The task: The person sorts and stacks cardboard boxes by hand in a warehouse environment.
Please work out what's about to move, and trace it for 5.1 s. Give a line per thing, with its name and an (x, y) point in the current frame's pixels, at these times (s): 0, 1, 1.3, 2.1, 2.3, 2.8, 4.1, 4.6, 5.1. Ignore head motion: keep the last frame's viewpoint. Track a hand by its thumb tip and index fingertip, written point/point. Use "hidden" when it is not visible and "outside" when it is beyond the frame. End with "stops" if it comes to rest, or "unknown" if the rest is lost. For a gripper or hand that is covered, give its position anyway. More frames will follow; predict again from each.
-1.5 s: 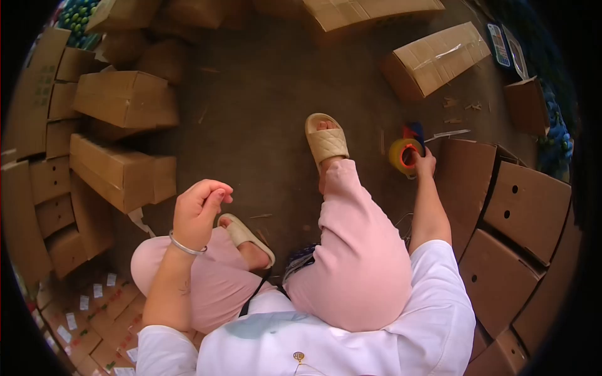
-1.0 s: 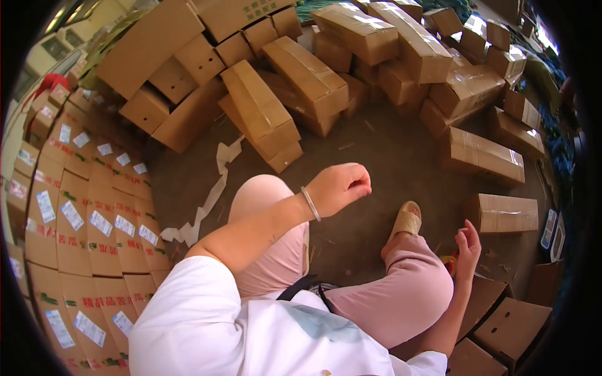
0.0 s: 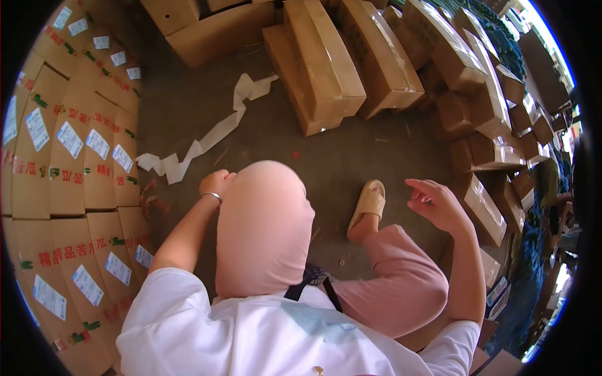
orange tiger-striped card: (217, 198) (217, 198) (203, 196) (180, 293) stops
long white paper strip: (213, 136) (166, 209) (160, 196) stops
long taped cardboard box: (325, 56) (325, 56) (325, 56) (313, 58) (304, 68) (271, 98) (230, 106) stops
long taped cardboard box: (290, 85) (290, 85) (290, 85) (290, 85) (290, 85) (290, 85) (275, 98) (272, 97) (271, 93)
left hand: (230, 176)/(227, 181) (164, 251)/(161, 250) (228, 202)/(222, 189) (280, 91)/(283, 90) (277, 89)/(284, 89) (264, 145)/(278, 144) (228, 138)/(219, 137) (228, 128)/(211, 121) (227, 128)/(211, 120)
right hand: (414, 206)/(412, 184) (337, 70)/(345, 60) (339, 69)/(347, 58) (337, 60)/(351, 69) (324, 90)/(340, 90) (291, 131)/(302, 112) (286, 115)/(305, 104) (290, 123)/(299, 114) (285, 111)/(292, 102)

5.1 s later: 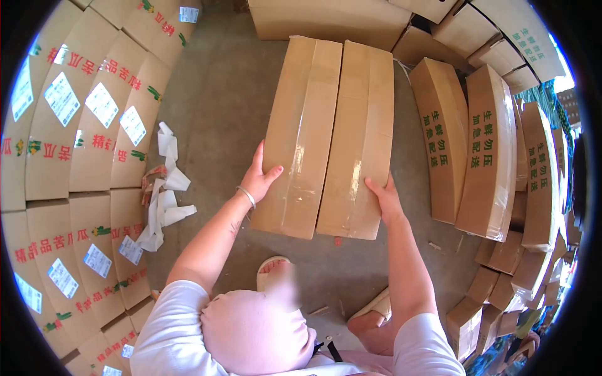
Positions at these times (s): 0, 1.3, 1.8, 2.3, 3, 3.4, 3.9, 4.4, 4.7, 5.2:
long taped cardboard box: (299, 136) (272, 147) (290, 143) (301, 131) (301, 131) (301, 131) (301, 131) (301, 131) (301, 131) hidden
long taped cardboard box: (358, 139) (333, 153) (353, 156) (354, 157) (355, 151) stops
long taped cardboard box: (489, 152) (489, 152) (489, 152) (489, 152) (489, 152) (489, 152) (489, 152) (481, 176) (459, 186) (289, 153)
left hand: (282, 167)/(264, 140) (236, 183)/(240, 176) (257, 182)/(257, 172) (249, 184)/(244, 177) (229, 299)/(228, 296) (230, 297)/(229, 295) (354, 211)/(352, 214) (469, 164)/(464, 168) (474, 164)/(469, 185) (230, 180)/(266, 184)
right hand: (367, 183)/(378, 167) (335, 203)/(352, 185) (355, 211)/(369, 194) (356, 214)/(378, 202) (467, 332)/(482, 311) (454, 336)/(467, 315) (508, 238)/(511, 228) (512, 184)/(499, 182) (487, 218)/(481, 203) (299, 234)/(335, 187)

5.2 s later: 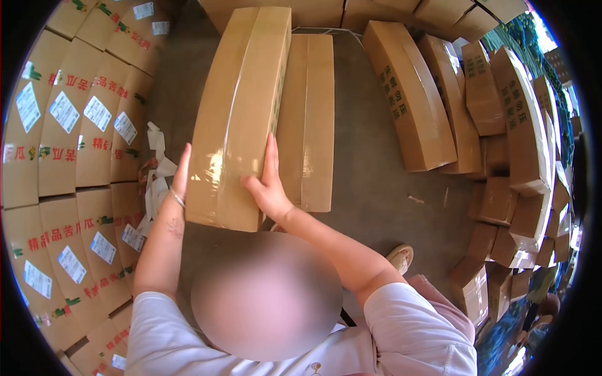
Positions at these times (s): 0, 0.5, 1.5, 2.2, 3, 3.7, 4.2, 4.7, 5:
long taped cardboard box: (239, 118) (239, 109) (237, 101) (237, 101) (232, 120) (262, 127) (249, 159) (256, 165) (255, 162)
long taped cardboard box: (409, 96) (409, 96) (401, 130) (379, 127) (311, 130) (340, 129) (332, 165) (337, 168) (333, 163)
left hand: (190, 142)/(220, 143) (193, 140)/(226, 144) (381, 157)/(373, 157) (358, 105)/(343, 108) (199, 123)/(188, 133) (228, 121)/(222, 130) (224, 150)/(226, 156) (234, 160)/(240, 164) (236, 165)/(245, 168)
right hand: (246, 176)/(272, 134) (250, 170)/(271, 126) (420, 156)/(417, 150) (395, 144)/(402, 111) (355, 128)/(339, 128) (371, 129)/(347, 127) (375, 163)/(354, 163) (369, 181)/(350, 174) (376, 195)/(361, 181)

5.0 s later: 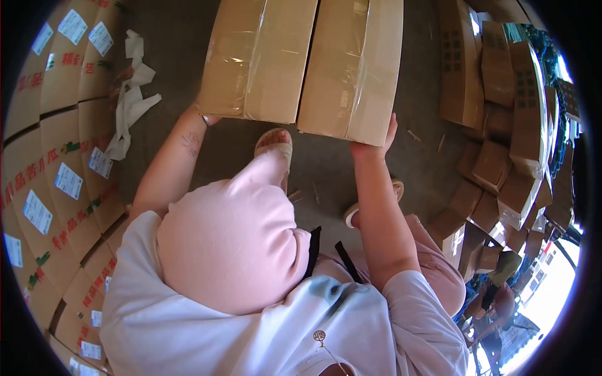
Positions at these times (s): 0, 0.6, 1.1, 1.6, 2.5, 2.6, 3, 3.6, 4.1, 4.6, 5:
long taped cardboard box: (256, 56) (255, 7) stops
long taped cardboard box: (353, 68) (357, 43) stops
long taped cardboard box: (461, 64) (461, 64) (461, 64) (456, 61) (404, 102) (407, 106) (412, 112) (419, 123) (349, 172) (321, 183) (308, 181)
left hand: (230, 61)/(238, 68) (237, 78)/(247, 84) (281, 119)/(283, 124) (313, 193)/(311, 193) (276, 243)/(269, 232) (309, 220)/(300, 205) (380, 169)/(363, 147) (413, 185)/(399, 157) (329, 249)/(315, 224) (260, 246)/(248, 236) (266, 259)/(265, 253)
right hand: (391, 114)/(376, 96) (400, 150)/(387, 147) (471, 86)/(468, 90) (472, 91)/(481, 98) (397, 170)/(407, 157) (407, 167)/(406, 155) (417, 149)/(411, 144) (436, 155)/(416, 148) (376, 218)/(358, 226) (371, 232)/(360, 227) (383, 142)/(385, 130)

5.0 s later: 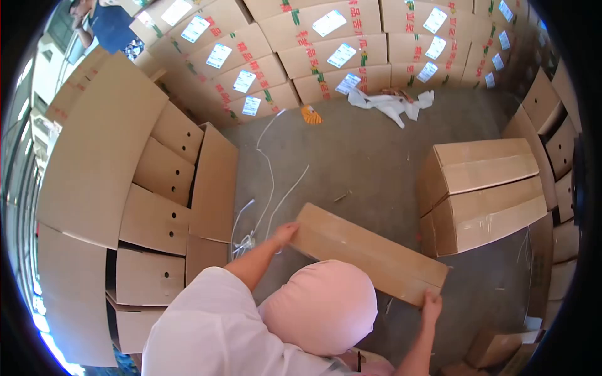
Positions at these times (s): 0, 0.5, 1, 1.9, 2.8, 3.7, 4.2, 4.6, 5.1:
long taped cardboard box: (369, 254) (304, 231) (329, 212) (349, 198) (362, 180) stops
long taped cardboard box: hidden hidden hidden hidden hidden hidden (396, 300) (339, 231) (307, 207)
left hand: (301, 226)/(299, 227) (243, 242)/(231, 248) (265, 219)/(245, 224) (289, 214)/(278, 212) unknown
right hand: (429, 289)/(434, 290) (367, 236)/(383, 223) (363, 230)/(383, 225) (452, 310)/(463, 298) unknown

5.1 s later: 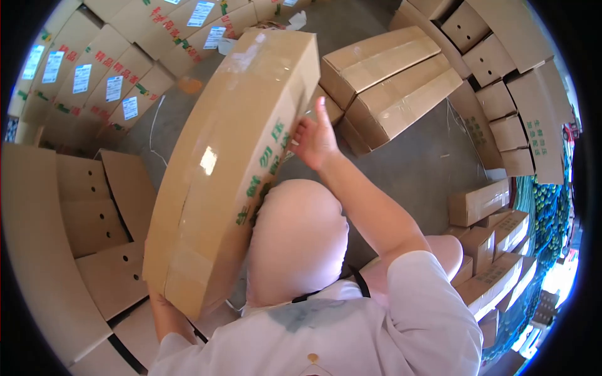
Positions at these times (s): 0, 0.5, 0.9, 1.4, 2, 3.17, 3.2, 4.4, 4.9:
long taped cardboard box: (230, 169) (216, 186) (256, 142) (260, 146) (259, 138) (247, 88) stops
long taped cardboard box: (489, 285) (489, 285) (489, 285) (489, 285) (489, 285) (483, 297) (483, 296) (480, 291) (486, 293)
left hand: (146, 226)/(166, 219) (126, 213)/(150, 206) (156, 173)/(174, 168) (172, 188)/(185, 183) (178, 185)/(188, 182) (333, 154)/(333, 150) (353, 144)/(353, 143) (481, 282)/(487, 271) (476, 301)/(489, 283)
right hand: (325, 97)/(286, 116) (298, 114)/(264, 132) (318, 126)/(306, 136) (305, 124)/(306, 127) (308, 122)/(316, 127) (472, 311)/(475, 322) (473, 309)/(474, 321) (495, 291)/(488, 298) (494, 295)/(498, 293)

